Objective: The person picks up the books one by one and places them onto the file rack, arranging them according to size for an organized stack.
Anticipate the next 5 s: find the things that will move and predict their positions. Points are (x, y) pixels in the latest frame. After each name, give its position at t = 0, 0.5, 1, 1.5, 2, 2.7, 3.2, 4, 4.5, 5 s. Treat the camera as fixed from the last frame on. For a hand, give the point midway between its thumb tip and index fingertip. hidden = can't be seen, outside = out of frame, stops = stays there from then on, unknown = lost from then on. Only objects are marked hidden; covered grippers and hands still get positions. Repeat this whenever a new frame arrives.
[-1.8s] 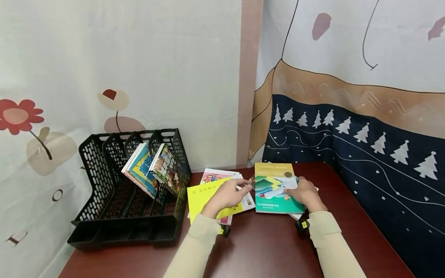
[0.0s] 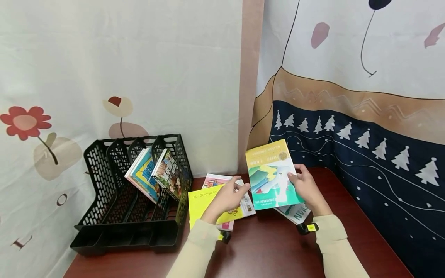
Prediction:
green and gold book: (273, 175) (248, 174) (236, 183) (233, 198) (241, 199) (244, 173) (235, 180) (241, 210) (241, 187) (243, 172)
left hand: (240, 181) (228, 178) (223, 179) (222, 190) (222, 187) (206, 165) (207, 170) (219, 187) (205, 165) (221, 175)
right hand: (284, 169) (261, 169) (251, 180) (251, 180) (247, 186) (260, 169) (255, 170) (243, 200) (246, 185) (248, 177)

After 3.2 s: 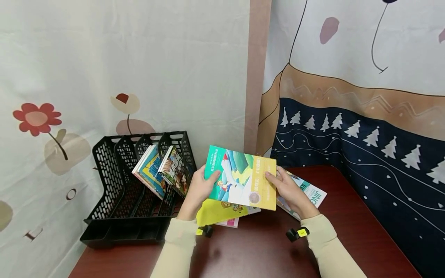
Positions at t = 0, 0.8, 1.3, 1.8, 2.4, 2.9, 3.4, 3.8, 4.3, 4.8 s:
green and gold book: (241, 178) (246, 208) (246, 185) (249, 170) (243, 174) (238, 185) (234, 187) (198, 188) (149, 185) (103, 193)
left hand: (212, 167) (225, 184) (211, 163) (227, 172) (230, 175) (222, 172) (217, 174) (182, 178) (132, 176) (84, 188)
right hand: (261, 168) (249, 198) (252, 183) (253, 174) (249, 175) (244, 182) (239, 187) (223, 201) (188, 202) (179, 198)

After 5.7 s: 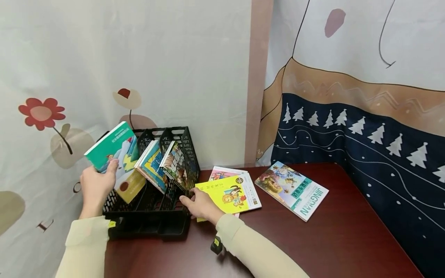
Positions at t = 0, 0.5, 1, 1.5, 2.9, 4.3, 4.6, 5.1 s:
green and gold book: (118, 161) (130, 167) stops
yellow book with cartoon lion: (228, 196) (228, 196) (228, 196) (228, 196) (227, 197) (236, 178) (235, 175) (234, 187)
left hand: (105, 164) (126, 168) (135, 173) (124, 162) (201, 181) (203, 176) (206, 169) (208, 173)
right hand: (178, 194) (178, 195) (178, 195) (183, 197) (247, 183) (257, 166) (257, 165) (255, 171)

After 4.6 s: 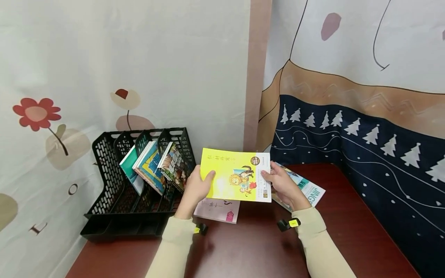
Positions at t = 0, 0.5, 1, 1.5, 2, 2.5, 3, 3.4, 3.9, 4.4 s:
yellow book with cartoon lion: (235, 175) (235, 188) (237, 199) (231, 183) (226, 172) (223, 179) (220, 182) (215, 185) (197, 187) (170, 191)
left hand: (205, 170) (206, 174) (212, 176) (201, 159) (205, 160) (209, 167) (207, 170) (202, 173) (183, 174) (156, 179)
right hand: (256, 165) (253, 172) (242, 191) (242, 177) (240, 170) (232, 179) (226, 185) (224, 190) (219, 201) (205, 204)

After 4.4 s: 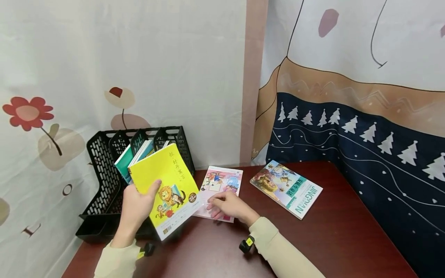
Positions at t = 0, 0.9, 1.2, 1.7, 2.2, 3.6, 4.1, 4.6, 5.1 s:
yellow book with cartoon lion: (166, 191) (113, 189) (100, 187) (77, 184) (80, 178) (112, 162) (107, 160) (120, 163) (126, 167)
left hand: (152, 179) (99, 183) (85, 185) (62, 181) (64, 178) (99, 164) (96, 163) (113, 170) (123, 173)
right hand: (202, 203) (175, 194) (174, 193) unknown

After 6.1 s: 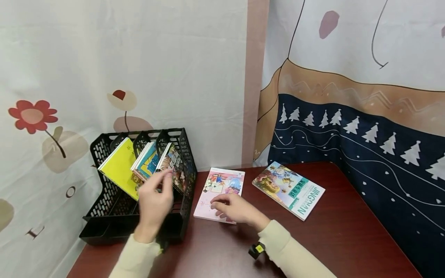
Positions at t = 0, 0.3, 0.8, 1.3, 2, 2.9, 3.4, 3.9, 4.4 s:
white and teal illustrated book: (289, 190) (289, 190) (289, 190) (287, 190) (286, 191) (277, 178) (249, 171) (242, 177) (238, 187)
left hand: (165, 172) (212, 182) (245, 184) (249, 200) (246, 201) (243, 193) (229, 173) (224, 176) (222, 179)
right hand: (205, 205) (228, 204) (272, 179) (302, 183) (301, 187) (287, 172) (259, 175) (250, 182) (260, 173)

